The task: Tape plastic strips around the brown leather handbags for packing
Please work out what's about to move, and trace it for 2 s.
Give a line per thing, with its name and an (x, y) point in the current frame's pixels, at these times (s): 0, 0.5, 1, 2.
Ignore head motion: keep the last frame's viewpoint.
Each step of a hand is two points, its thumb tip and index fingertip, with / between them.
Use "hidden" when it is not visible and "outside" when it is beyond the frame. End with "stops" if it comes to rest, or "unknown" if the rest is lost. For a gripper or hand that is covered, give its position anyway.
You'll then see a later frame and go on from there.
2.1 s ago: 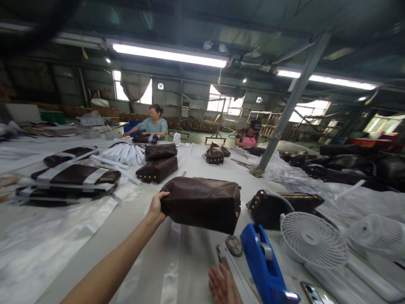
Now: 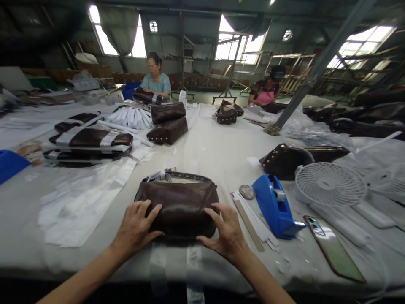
left hand: (158, 225)/(160, 205) (158, 222)/(169, 206) (153, 220)/(165, 210) (140, 223)/(148, 225)
right hand: (202, 232)/(206, 209) (198, 223)/(193, 207) (202, 217)/(194, 208) (213, 217)/(211, 227)

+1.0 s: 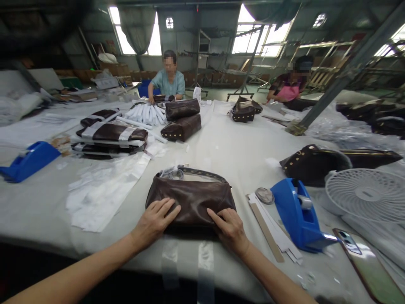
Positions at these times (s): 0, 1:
left hand: (166, 216)/(178, 207) (153, 217)/(161, 220)
right hand: (215, 218)/(208, 209) (227, 220)/(225, 229)

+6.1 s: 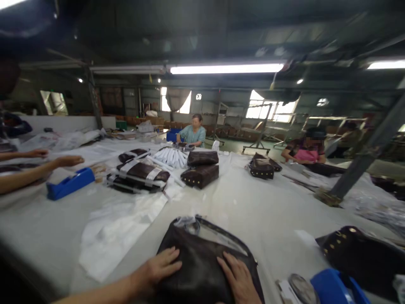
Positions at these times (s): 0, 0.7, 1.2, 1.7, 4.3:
brown leather handbag: (206, 266) (198, 267) (192, 263) (195, 266) (207, 268)
left hand: (169, 282)/(181, 262) (158, 281)/(163, 247) (162, 273)/(164, 267) (161, 279)/(161, 286) (195, 290)/(209, 280)

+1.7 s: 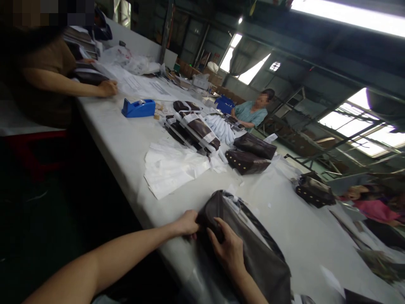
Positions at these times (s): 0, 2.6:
left hand: (201, 230)/(200, 234) (224, 254)/(242, 258)

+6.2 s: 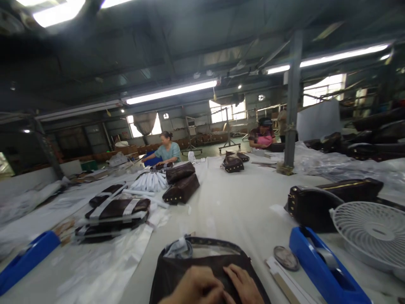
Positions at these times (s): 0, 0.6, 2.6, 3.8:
brown leather handbag: (206, 272) (203, 295) (206, 272) (200, 291)
left hand: (225, 286)/(223, 290) (187, 293)/(194, 275) outside/(197, 292) outside/(232, 301)

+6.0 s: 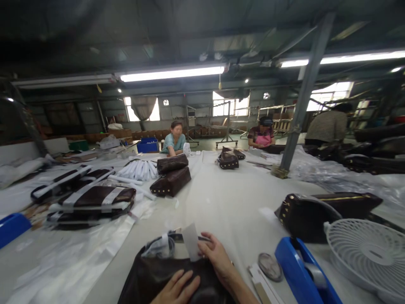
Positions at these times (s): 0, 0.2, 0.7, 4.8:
clear plastic strip: (191, 241) (195, 253) (207, 272) outside
right hand: (198, 243)/(200, 235) (195, 256)/(197, 243) (206, 274)/(204, 267) unknown

